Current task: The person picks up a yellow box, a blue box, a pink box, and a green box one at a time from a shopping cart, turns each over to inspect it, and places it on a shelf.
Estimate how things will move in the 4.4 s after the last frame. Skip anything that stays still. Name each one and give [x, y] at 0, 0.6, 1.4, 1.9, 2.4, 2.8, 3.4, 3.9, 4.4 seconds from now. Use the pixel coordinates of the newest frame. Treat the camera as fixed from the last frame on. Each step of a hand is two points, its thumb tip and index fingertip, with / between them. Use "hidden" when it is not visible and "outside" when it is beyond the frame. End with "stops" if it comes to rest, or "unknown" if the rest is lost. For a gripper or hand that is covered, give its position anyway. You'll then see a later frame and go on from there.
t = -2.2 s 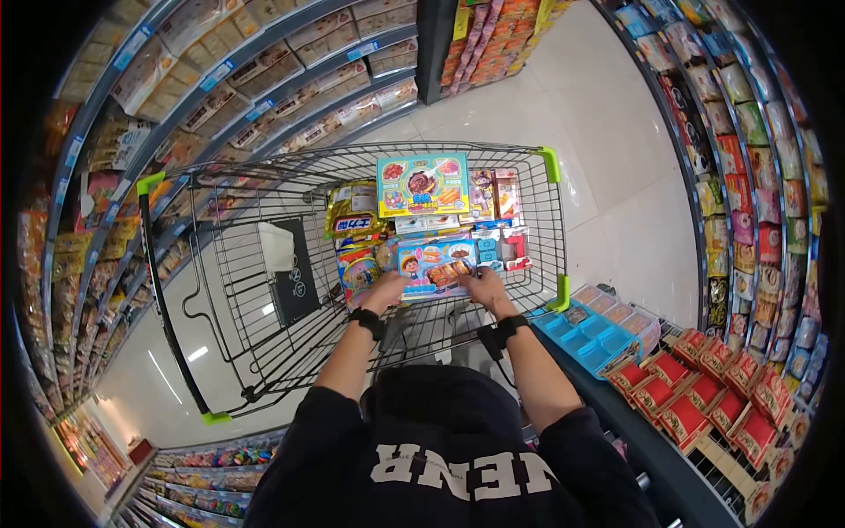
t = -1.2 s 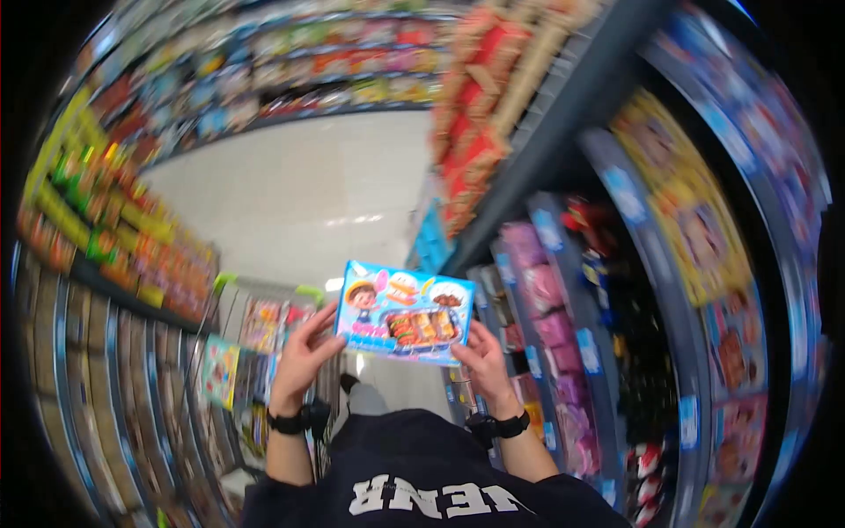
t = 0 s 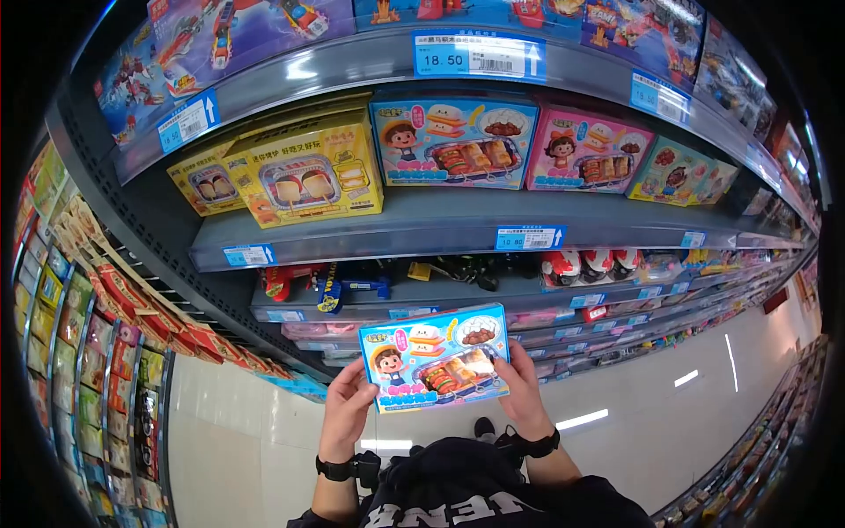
blue candy kit box: [437, 358] [460, 360] [414, 370] [433, 359] [450, 346] [442, 369] [420, 365] [434, 362] [439, 378]
left hand: [374, 387]/[369, 357] [396, 374]/[383, 349] [427, 417]/[409, 392] [429, 407]/[423, 387] [433, 421]/[434, 398] [435, 412]/[421, 388] [399, 409]/[390, 384] [424, 413]/[425, 408] [435, 421]/[435, 411]
right hand: [495, 362]/[492, 342] [506, 372]/[504, 341] [464, 387]/[486, 341] [489, 378]/[482, 352] [499, 369]/[490, 341] [497, 420]/[471, 361] [473, 398]/[470, 351] [487, 381]/[485, 341] [488, 402]/[487, 353]

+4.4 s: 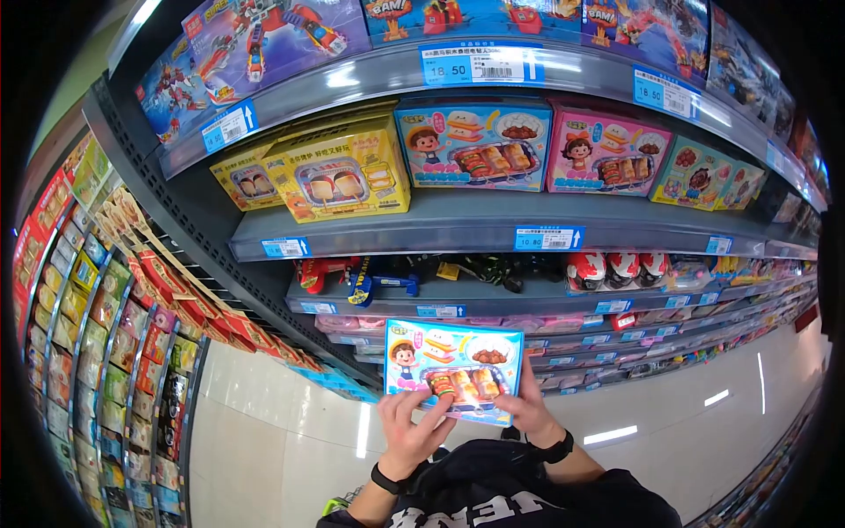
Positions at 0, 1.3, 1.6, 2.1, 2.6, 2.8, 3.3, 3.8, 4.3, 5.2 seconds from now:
blue candy kit box: [453, 370] [456, 365] [448, 384] [449, 382] [442, 374] [444, 370] [447, 381] [462, 356] [461, 333] [490, 167]
left hand: [447, 413]/[446, 401] [397, 393]/[374, 361] [385, 387]/[375, 356] [392, 388]/[378, 358] [360, 387]/[377, 358] [370, 388]/[384, 365] [372, 381]/[379, 373] [379, 391]/[391, 378] [427, 405]/[397, 371] [416, 239]/[390, 182]
right hand: [498, 397]/[503, 350] [513, 386]/[512, 350] [506, 391]/[507, 353] [509, 387]/[508, 347] [517, 374]/[505, 332] [516, 367]/[501, 336] [517, 355]/[499, 357] [517, 364]/[508, 345] [547, 377]/[534, 308] [549, 263]/[589, 198]

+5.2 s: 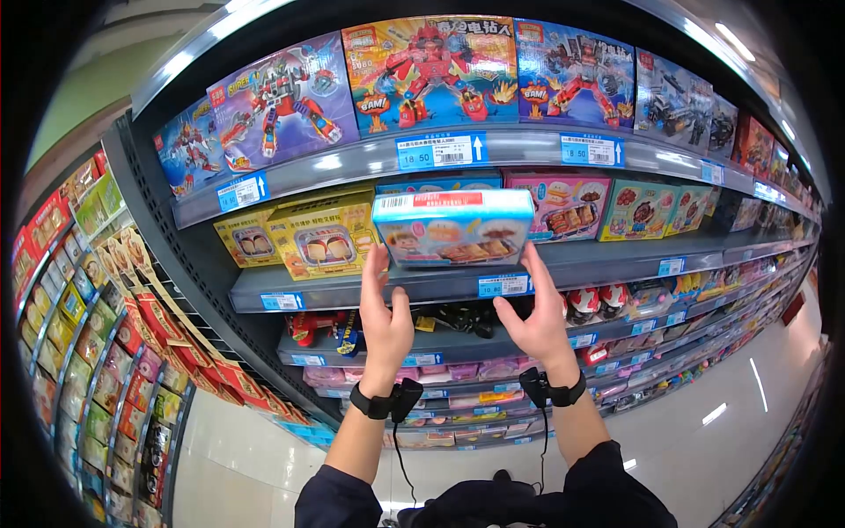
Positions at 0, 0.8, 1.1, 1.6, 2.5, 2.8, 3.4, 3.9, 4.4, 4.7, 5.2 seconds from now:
pink candy kit box: hidden hidden hidden outside outside outside outside outside [540, 438] [595, 395] [608, 347]
left hand: [396, 290]/[375, 245] [410, 296]/[395, 251] [414, 346]/[397, 311] [440, 512]/[405, 508] outside outside outside outside [533, 480]/[484, 464] [581, 427]/[563, 409] [589, 393]/[568, 371]
right hand: [502, 301]/[531, 246] [480, 294]/[503, 246] [482, 335]/[478, 315] [427, 500]/[411, 495] outside outside outside outside/[370, 527] [558, 426]/[541, 404] [631, 371]/[618, 344] [632, 373]/[624, 346]

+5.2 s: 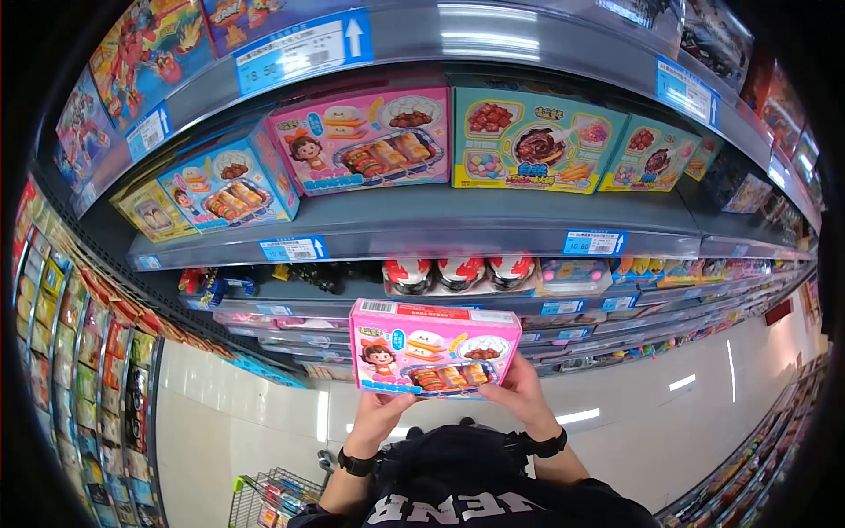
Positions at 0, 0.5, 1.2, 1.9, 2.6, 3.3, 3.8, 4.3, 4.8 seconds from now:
pink candy kit box: [434, 348] [383, 374] [352, 394] [363, 396] [351, 401] [338, 389] [349, 388] [357, 399] [351, 410]
left hand: [411, 397]/[400, 358] [339, 392]/[339, 375] [352, 416]/[332, 396] [361, 437]/[359, 402] [341, 427]/[356, 403] [351, 428]/[338, 396] [335, 414]/[326, 380] [311, 386]/[315, 365] [316, 402]/[309, 371]
right hand: [479, 390]/[485, 346] [430, 398]/[439, 364] [392, 448]/[408, 396] [422, 426]/[430, 398] [408, 431]/[420, 396] [368, 463]/[380, 420] [405, 422]/[424, 388] [434, 419]/[443, 390] [435, 427]/[438, 392]

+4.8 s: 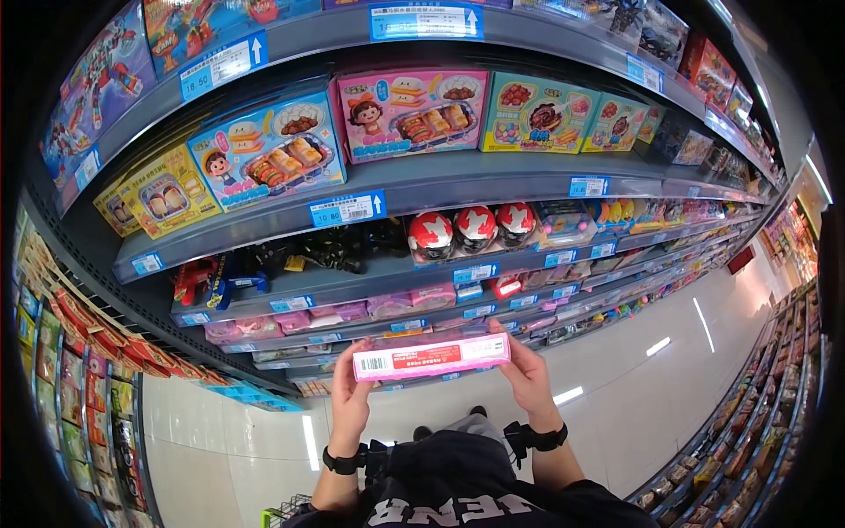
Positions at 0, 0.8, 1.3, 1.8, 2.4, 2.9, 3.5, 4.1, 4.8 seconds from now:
pink candy kit box: [432, 358] [442, 366] [437, 370] [439, 358] [447, 381] [432, 350] [427, 354] [448, 276] [417, 124]
left hand: [376, 375]/[363, 343] [366, 376]/[364, 344] [360, 368]/[376, 352] [367, 369]/[368, 346] [400, 410]/[409, 373] [355, 378]/[364, 342] [388, 369]/[404, 359] [377, 317]/[362, 293] [398, 197]/[357, 144]
right hand: [501, 364]/[498, 327] [510, 358]/[506, 325] [508, 354]/[491, 340] [502, 354]/[497, 330] [477, 366]/[465, 352] [492, 360]/[487, 341] [495, 391]/[476, 352] [523, 300]/[532, 274] [499, 178]/[527, 129]

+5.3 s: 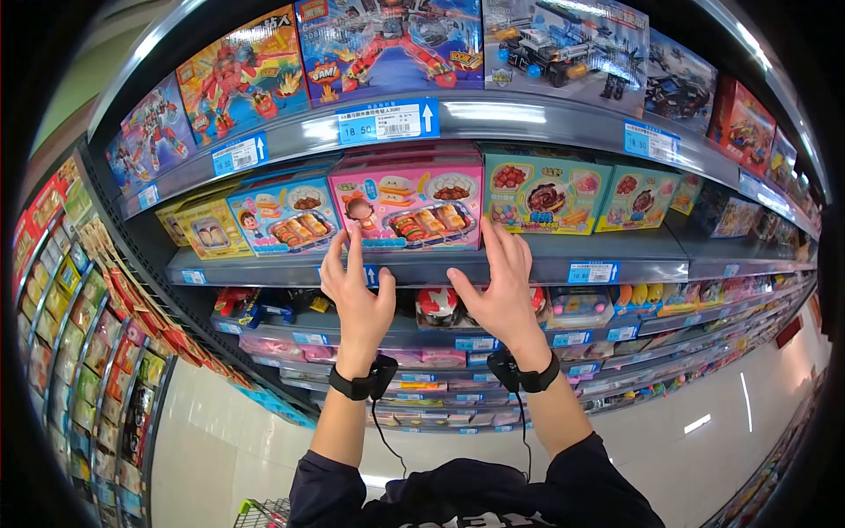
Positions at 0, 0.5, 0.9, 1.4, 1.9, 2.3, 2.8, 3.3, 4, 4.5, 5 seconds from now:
wire shopping cart with green corners: [264, 515] [264, 515] [264, 515] outside outside outside outside outside outside stops
left hand: [380, 274]/[357, 226] [394, 268]/[365, 230] [380, 352]/[360, 335] outside outside outside outside outside [561, 507]/[543, 518] outside outside
right hand: [458, 274]/[490, 221] [466, 280]/[488, 229] [438, 332]/[441, 280] [338, 516]/[308, 501] outside outside/[374, 524] [469, 519]/[424, 527] [508, 518]/[473, 527] [503, 501]/[479, 508] outside outside

